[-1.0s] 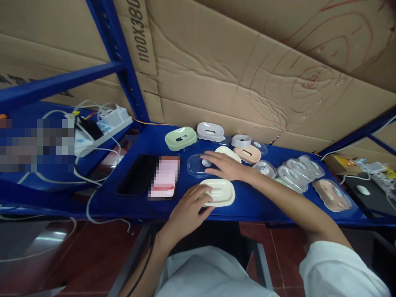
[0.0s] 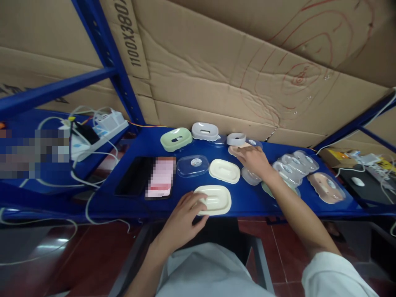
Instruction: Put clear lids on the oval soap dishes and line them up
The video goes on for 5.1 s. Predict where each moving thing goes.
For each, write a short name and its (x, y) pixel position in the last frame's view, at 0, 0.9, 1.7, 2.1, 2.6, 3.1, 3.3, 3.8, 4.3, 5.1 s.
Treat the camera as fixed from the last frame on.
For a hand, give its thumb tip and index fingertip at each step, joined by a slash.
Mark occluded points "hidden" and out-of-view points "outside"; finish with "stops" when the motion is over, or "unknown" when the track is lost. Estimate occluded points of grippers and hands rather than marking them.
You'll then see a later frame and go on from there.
cream oval soap dish base: (212, 200) (214, 196) (215, 208) hidden hidden hidden hidden hidden hidden hidden
clear oval lid: (192, 166) (192, 166) (192, 166) (192, 166) (192, 165) (212, 191) (214, 191) (267, 152) (272, 145) (271, 147)
grey slotted soap dish: (236, 139) (232, 150) (214, 192) (215, 193) (215, 197) (212, 195) (214, 195) (267, 155) (272, 147) (271, 150)
cream oval soap dish base: (225, 171) (225, 171) (225, 171) (225, 171) (225, 171) (225, 171) (225, 171) (225, 171) (217, 184) (197, 171)
peach slotted soap dish: (239, 150) (239, 150) (239, 150) (239, 150) (239, 150) (239, 150) (239, 150) (239, 150) (239, 150) (224, 159)
left hand: (204, 213)/(206, 214) (206, 208)/(211, 198) (206, 207)/(212, 195) (207, 206)/(211, 196) (207, 210)/(210, 200) (207, 207)/(200, 175) (207, 206)/(202, 176) (214, 194)/(214, 175) (212, 195)/(216, 189) (198, 185)/(198, 181)
right hand: (238, 158)/(234, 154) (242, 154)/(242, 146) (225, 211)/(221, 197) (225, 212)/(222, 198) (201, 174)/(191, 156) (222, 208)/(215, 189) (218, 208)/(212, 188) (262, 164)/(270, 147) (267, 147)/(277, 142) (221, 171)/(216, 165)

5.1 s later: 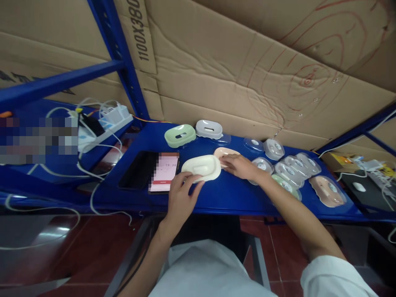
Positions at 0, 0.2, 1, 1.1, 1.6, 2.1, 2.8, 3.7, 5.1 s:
cream oval soap dish base: (201, 168) (201, 169) (200, 161) (201, 162) (201, 160) (214, 154) (212, 153) (206, 150) (210, 179)
peach slotted soap dish: (227, 158) (224, 169) (217, 174) (218, 173) (219, 173) (219, 173) (217, 176) (231, 158) (248, 143)
clear oval lid: (254, 144) (254, 144) (254, 144) (254, 144) (254, 144) (244, 146) (219, 173) (232, 156) (249, 140)
grey slotted soap dish: (209, 129) (209, 129) (209, 129) (209, 129) (209, 129) (209, 129) (209, 129) (209, 129) (218, 148)
left hand: (201, 182)/(201, 178) (200, 181)/(201, 177) (200, 175)/(198, 170) (201, 175)/(199, 171) (204, 172)/(202, 168) (214, 162)/(215, 155) (211, 187)/(209, 167) (214, 171)/(215, 156) (207, 190)/(208, 187)
right hand: (224, 170)/(219, 163) (222, 178)/(215, 170) (217, 188)/(214, 166) (217, 188)/(214, 167) (230, 168)/(229, 148) (243, 153)/(242, 140) (226, 186)/(214, 171) (241, 162)/(230, 153) (225, 161)/(221, 154)

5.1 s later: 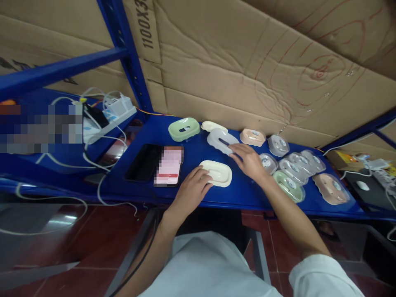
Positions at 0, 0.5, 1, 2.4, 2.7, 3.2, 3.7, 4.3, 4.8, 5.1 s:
cream oval soap dish base: (215, 173) (217, 186) hidden hidden hidden hidden hidden hidden hidden hidden
grey slotted soap dish: (223, 142) (218, 171) (218, 176) (220, 175) (220, 174) (220, 174) (219, 174) (220, 173) (239, 167) (237, 168)
clear oval lid: (233, 136) (233, 136) (223, 141) (222, 174) (221, 173) (222, 173) (220, 172) (221, 171) (239, 164) (237, 165)
left hand: (212, 184)/(213, 181) (211, 186)/(212, 169) (213, 187)/(214, 176) (212, 181)/(210, 159) (211, 179)/(211, 159) (211, 178)/(213, 159) (210, 177)/(213, 160) (214, 177)/(214, 163) (194, 144)/(192, 134) (189, 137)/(189, 132)
right hand: (231, 156)/(226, 148) (230, 183)/(222, 174) (226, 153)/(223, 142) (225, 181)/(221, 165) (225, 182)/(217, 169) (226, 181)/(219, 167) (223, 179)/(215, 166) (226, 177)/(218, 164) (230, 148)/(228, 144) (217, 138)/(218, 133)

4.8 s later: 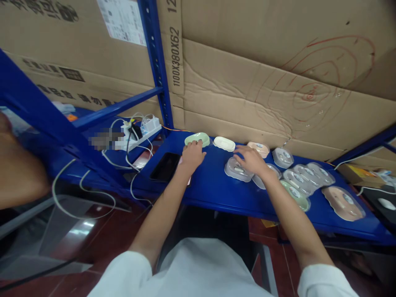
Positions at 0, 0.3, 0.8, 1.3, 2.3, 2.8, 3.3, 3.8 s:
green slotted soap dish: (197, 140) (198, 141) (216, 140) (213, 153) (209, 173) (213, 184) (219, 178) (218, 176)
cream oval soap dish base: (224, 144) (222, 142) (216, 155) hidden hidden hidden hidden hidden
clear oval lid: hidden hidden (201, 142) (201, 142) (218, 159) (213, 181) (220, 175) (220, 173)
left hand: (204, 152)/(203, 145) (200, 147)/(200, 144) (213, 144)/(214, 142) (217, 163)/(219, 158) (208, 185)/(211, 174) (211, 197)/(212, 178) (214, 191)/(217, 175) (215, 189)/(221, 173)
right hand: (234, 157)/(232, 153) (223, 149)/(225, 145) (225, 154)/(224, 153) (222, 153)/(218, 151) (222, 170)/(222, 154) (217, 195)/(214, 177) (226, 187)/(221, 170) (225, 184)/(223, 168)

